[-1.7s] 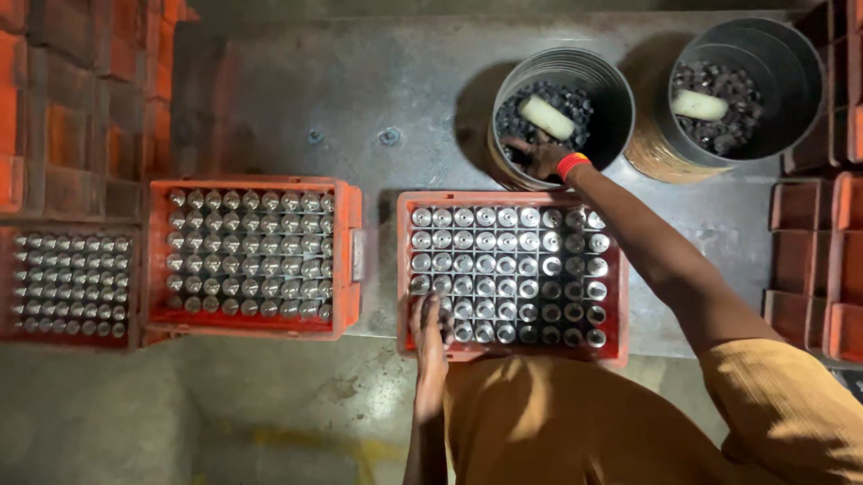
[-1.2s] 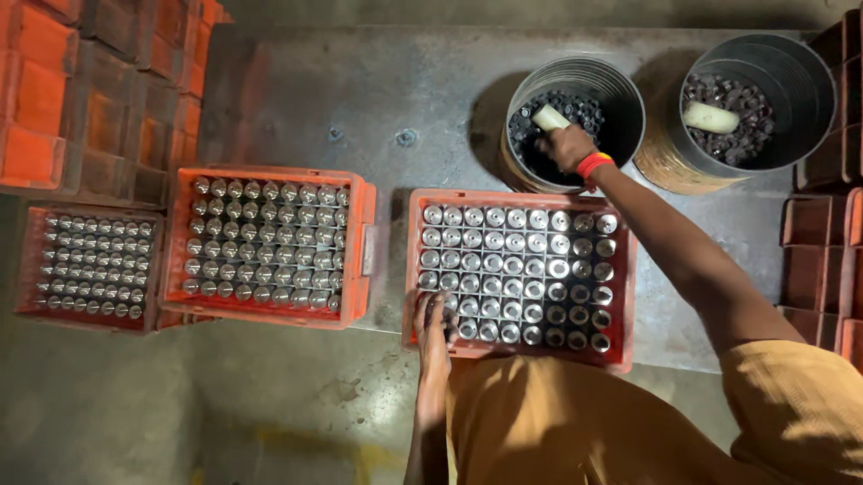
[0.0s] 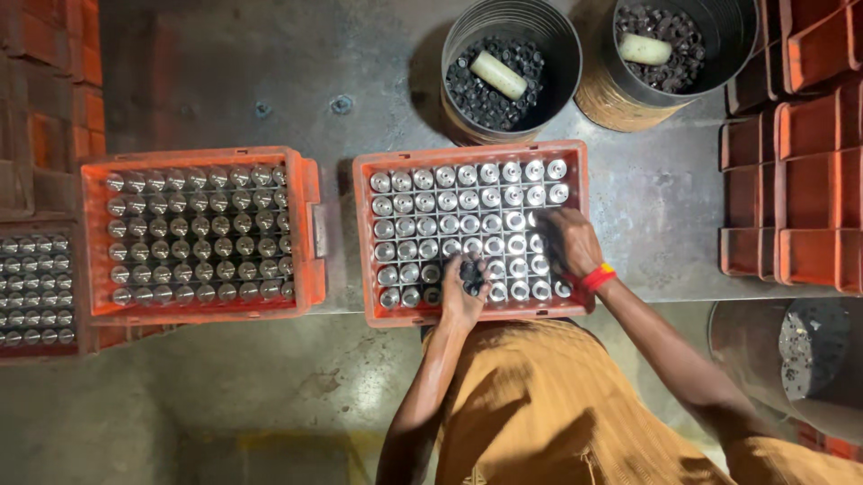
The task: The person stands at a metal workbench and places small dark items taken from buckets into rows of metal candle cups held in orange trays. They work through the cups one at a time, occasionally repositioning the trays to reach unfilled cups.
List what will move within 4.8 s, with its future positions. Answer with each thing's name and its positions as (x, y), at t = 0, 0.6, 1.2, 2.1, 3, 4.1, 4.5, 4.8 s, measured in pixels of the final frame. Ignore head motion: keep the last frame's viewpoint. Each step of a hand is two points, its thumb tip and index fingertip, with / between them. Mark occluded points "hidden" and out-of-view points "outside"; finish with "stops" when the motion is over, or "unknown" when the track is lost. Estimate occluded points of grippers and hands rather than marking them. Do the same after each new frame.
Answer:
handful of small black caps: (471, 275) (507, 276) (475, 278) (477, 297) (390, 287) (431, 274) (426, 289) (422, 279)
left hand: (459, 258)/(469, 260) (499, 251)/(501, 250) (473, 256)/(486, 249) (467, 279)/(471, 280) (374, 264)/(388, 256) (425, 258)/(421, 249) (421, 266)/(429, 266) (411, 261)/(422, 255)
right hand: (554, 236)/(543, 212) (512, 266)/(512, 254) (566, 228)/(566, 211) (489, 275)/(482, 266) (398, 209)/(398, 190) (429, 254)/(424, 245) (445, 201)/(433, 196) (445, 212)/(436, 201)

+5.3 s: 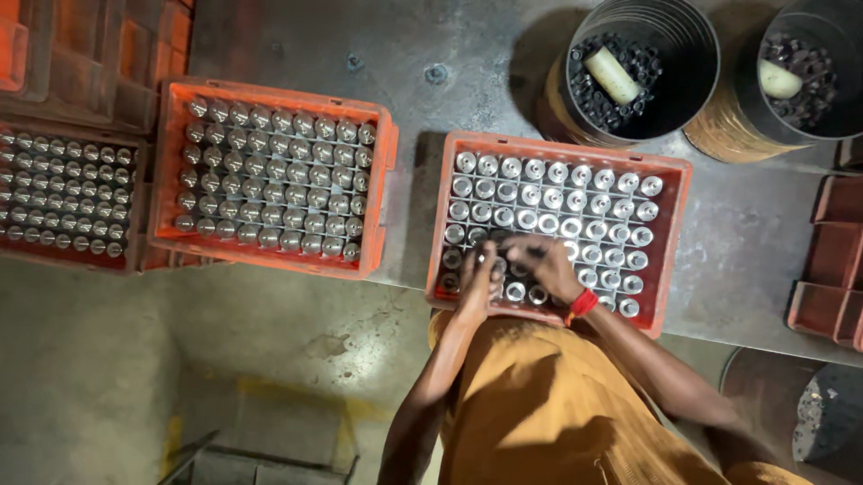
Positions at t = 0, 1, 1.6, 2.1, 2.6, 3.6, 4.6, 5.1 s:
handful of small black caps: (494, 273) (498, 267) (514, 274) (509, 278) (517, 275) (515, 282) (487, 276) (477, 277)
left hand: (493, 249)/(498, 248) (494, 251)/(506, 245) (519, 256)/(522, 248) (502, 254)/(511, 253) (520, 255)/(521, 253) (518, 255)/(522, 255) (488, 253)/(491, 253) (475, 252)/(482, 252)
right hand: (512, 251)/(509, 237) (552, 215)/(555, 201) (526, 262)/(522, 244) (574, 209)/(562, 195) (550, 256)/(543, 250) (611, 228)/(616, 211) (546, 120)/(541, 102) (564, 137)/(565, 127)

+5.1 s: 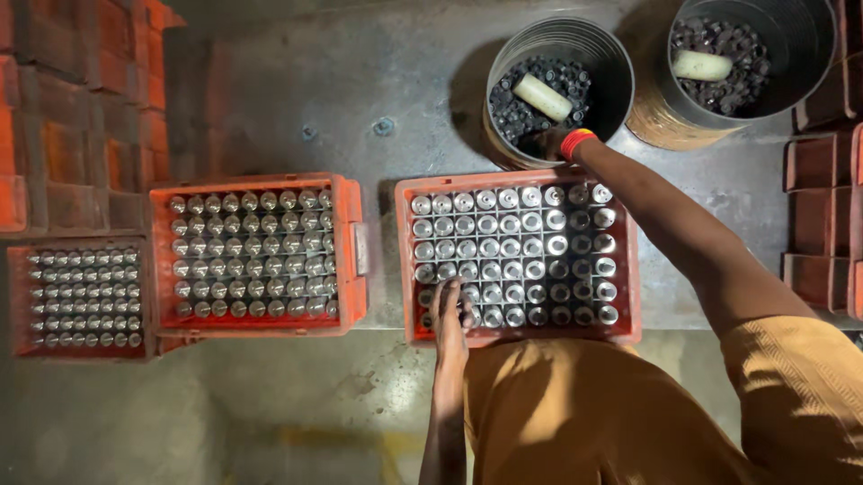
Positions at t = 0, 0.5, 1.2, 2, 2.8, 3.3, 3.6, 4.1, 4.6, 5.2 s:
handful of small black caps: (461, 307) (482, 298) (513, 280) (522, 284) (504, 289) (494, 298) (489, 300) (475, 294) (456, 296) (461, 298)
left hand: (454, 284)/(462, 282) (473, 275)/(484, 273) (502, 267)/(515, 260) (516, 259)/(524, 252) (489, 266)/(505, 256) (493, 276)/(499, 273) (489, 281)/(494, 281) (472, 273)/(477, 271) (451, 274)/(459, 271) (457, 273)/(468, 271)
right hand: (519, 157)/(520, 146) (552, 124)/(551, 147) (612, 231)/(608, 207) (525, 276)/(516, 269) (580, 216)/(586, 207) (580, 198)/(577, 187) (581, 208)/(568, 190) (492, 123)/(488, 88) (515, 163)/(500, 137) (542, 111)/(532, 80)

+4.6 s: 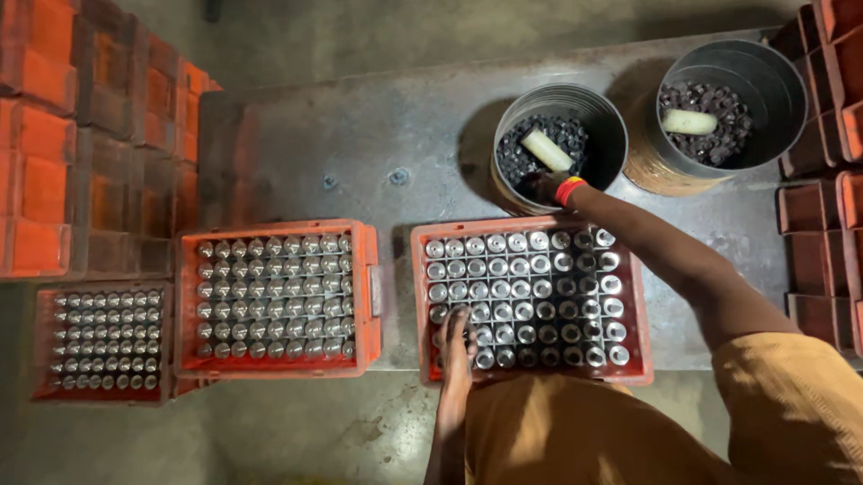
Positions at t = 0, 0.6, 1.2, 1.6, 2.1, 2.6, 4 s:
handful of small black caps: (468, 337) (472, 339) (509, 321) (506, 319) (499, 324) (506, 320) (480, 325)
left hand: (462, 315)/(470, 312) (468, 314)/(479, 312) (504, 297)/(529, 286) (501, 292)/(513, 292) (495, 302)/(508, 293) (500, 299)/(515, 297) (478, 300)/(490, 295)
right hand: (522, 209)/(506, 185) (545, 162)/(535, 135) (492, 318)/(496, 309) (542, 268)/(543, 256) (561, 241)/(550, 230) (531, 275)/(526, 268) (523, 238)/(511, 232)

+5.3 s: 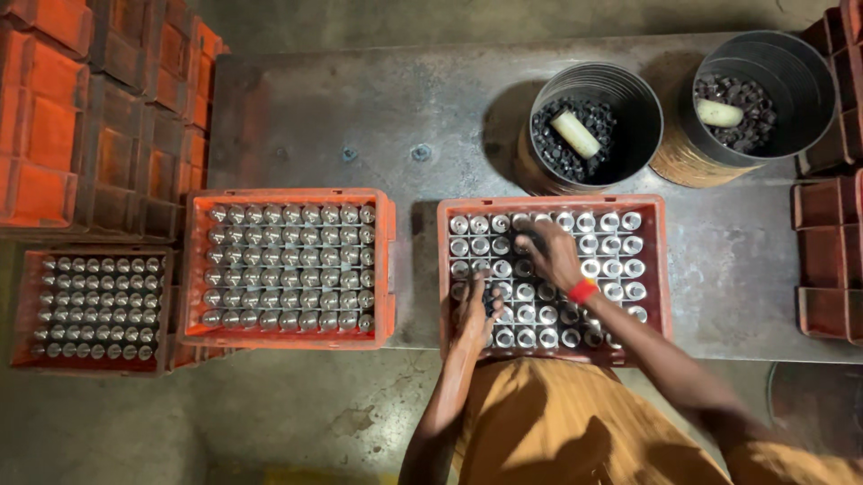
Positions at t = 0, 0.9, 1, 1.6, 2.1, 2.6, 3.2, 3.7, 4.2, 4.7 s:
handful of small black caps: (489, 300) (478, 304) (477, 304) (488, 307) (467, 301) (464, 305) (453, 309) (501, 300) hidden hidden
left hand: (479, 273)/(492, 274) (470, 284)/(482, 286) (472, 285)/(482, 284) (473, 275)/(481, 268) (453, 279)/(466, 289) (455, 282)/(469, 280) (442, 289)/(456, 288) (507, 293)/(514, 288) (447, 274)/(420, 274) (448, 270)/(439, 267)
right hand: (512, 242)/(513, 224) (510, 230)/(498, 219) (507, 228)/(496, 221) (484, 291)/(476, 287) (482, 227)/(471, 216) (479, 260)/(474, 251) (459, 223)/(453, 216) (504, 277)/(492, 282) (577, 135)/(575, 136) (544, 129)/(538, 101)

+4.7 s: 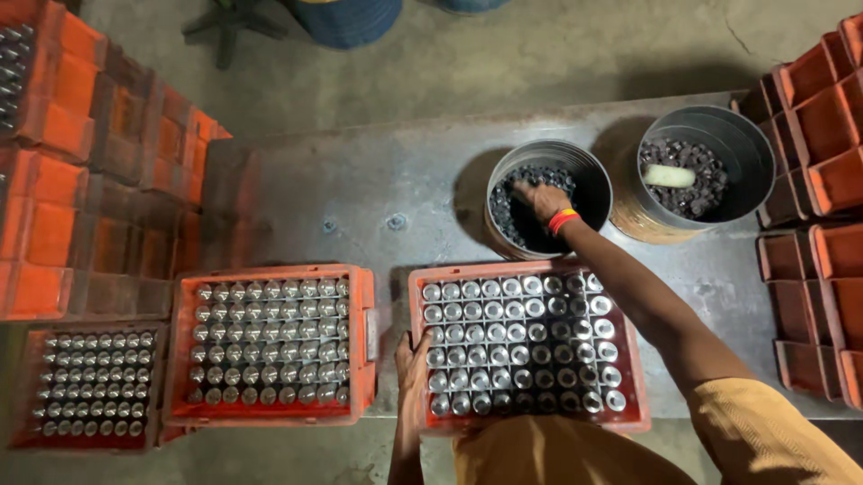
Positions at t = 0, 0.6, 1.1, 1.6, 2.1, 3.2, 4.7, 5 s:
white plastic cylinder: (529, 194) (611, 314) (626, 388) (626, 399) (637, 359) (615, 334) (606, 290) (619, 284)
left hand: (430, 331)/(423, 327) (431, 337)/(404, 335) (389, 374)/(388, 372) (392, 368)/(388, 365) (396, 367)/(392, 368) stops
right hand: (512, 193)/(505, 167) (616, 310)/(634, 276) (618, 405)/(631, 372) (621, 408)/(635, 388) (622, 362)/(645, 342) (603, 338)/(616, 316) (592, 289)/(606, 263) (606, 285)/(623, 256)

